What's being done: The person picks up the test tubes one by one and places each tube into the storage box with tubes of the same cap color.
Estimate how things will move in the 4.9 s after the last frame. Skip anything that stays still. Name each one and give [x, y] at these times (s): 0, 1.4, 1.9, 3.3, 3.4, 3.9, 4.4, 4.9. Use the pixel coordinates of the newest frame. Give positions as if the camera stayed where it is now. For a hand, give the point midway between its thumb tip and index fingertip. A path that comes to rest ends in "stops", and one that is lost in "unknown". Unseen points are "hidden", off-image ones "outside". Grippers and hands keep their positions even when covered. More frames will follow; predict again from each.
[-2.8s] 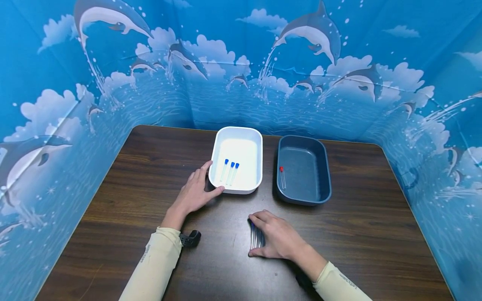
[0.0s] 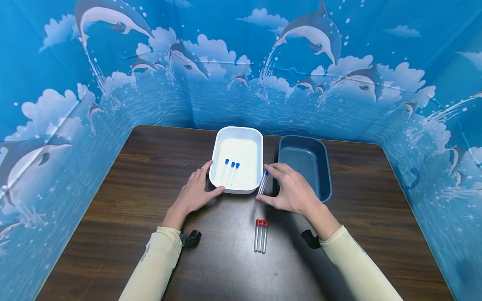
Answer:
blue-capped test tube: [263, 183] [244, 171] [242, 171] hidden hidden hidden hidden hidden
right hand: [255, 182] [235, 169] [232, 170] [229, 174] stops

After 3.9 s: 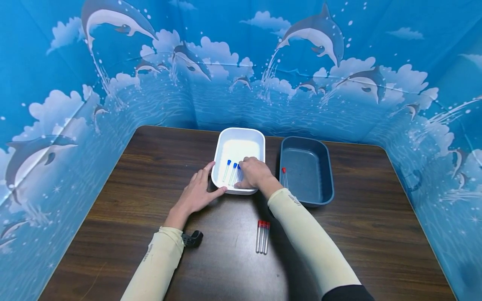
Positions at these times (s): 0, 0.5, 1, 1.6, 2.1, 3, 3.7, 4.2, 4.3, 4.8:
right hand: [231, 176] [231, 176] [231, 176] [231, 174] [231, 172] [242, 171] [258, 174] [271, 177] [274, 179] [287, 186]

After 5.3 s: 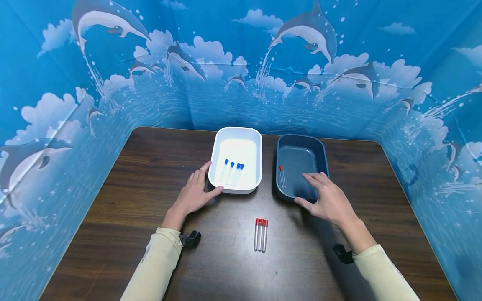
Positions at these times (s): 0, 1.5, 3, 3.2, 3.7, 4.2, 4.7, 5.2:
left hand: [211, 174] [211, 175] [211, 174] [211, 174] [209, 176] [208, 194] [227, 221] [242, 228]
right hand: [294, 188] [321, 194] stops

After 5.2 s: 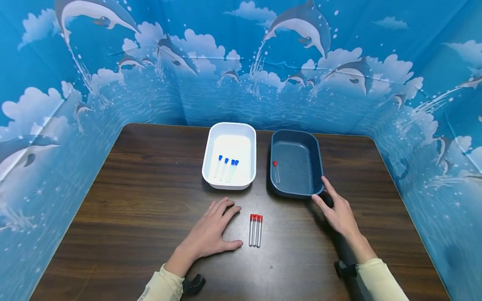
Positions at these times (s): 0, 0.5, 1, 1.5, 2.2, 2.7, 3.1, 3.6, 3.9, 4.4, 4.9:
red-capped test tube: [251, 230] [251, 230] [251, 230] [252, 230] [248, 223] [250, 217] [255, 209] [264, 193] [270, 186] [278, 172] [288, 167]
left hand: [237, 225] [246, 228] [249, 229] [250, 230] [245, 223] [246, 218] [251, 209] [260, 194] [266, 186] [275, 174] [284, 168]

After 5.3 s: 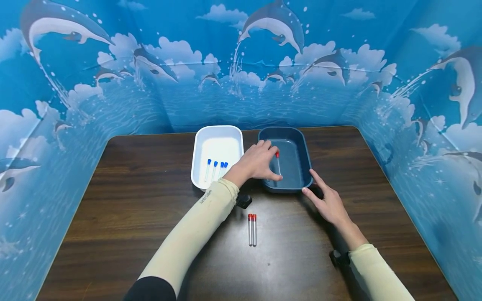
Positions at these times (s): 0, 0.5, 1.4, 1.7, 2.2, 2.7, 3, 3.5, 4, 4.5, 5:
red-capped test tube: [279, 164] [284, 169] [280, 174] stops
left hand: [275, 166] [280, 172] [276, 176] [276, 175] [276, 175] [276, 176] [277, 176] [281, 170] [275, 170] [270, 178] [259, 196]

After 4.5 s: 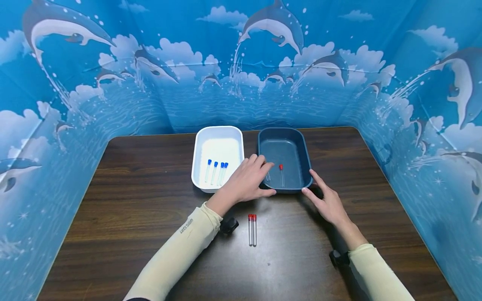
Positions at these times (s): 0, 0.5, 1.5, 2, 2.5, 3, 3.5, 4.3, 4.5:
red-capped test tube: [250, 230] [250, 230] [250, 230] [251, 230] [250, 230] [247, 227] [249, 219] [258, 200] [260, 194]
left hand: [270, 178] [259, 196] [247, 229] [247, 232] [247, 232] [245, 228] [245, 221] [254, 201] [256, 195]

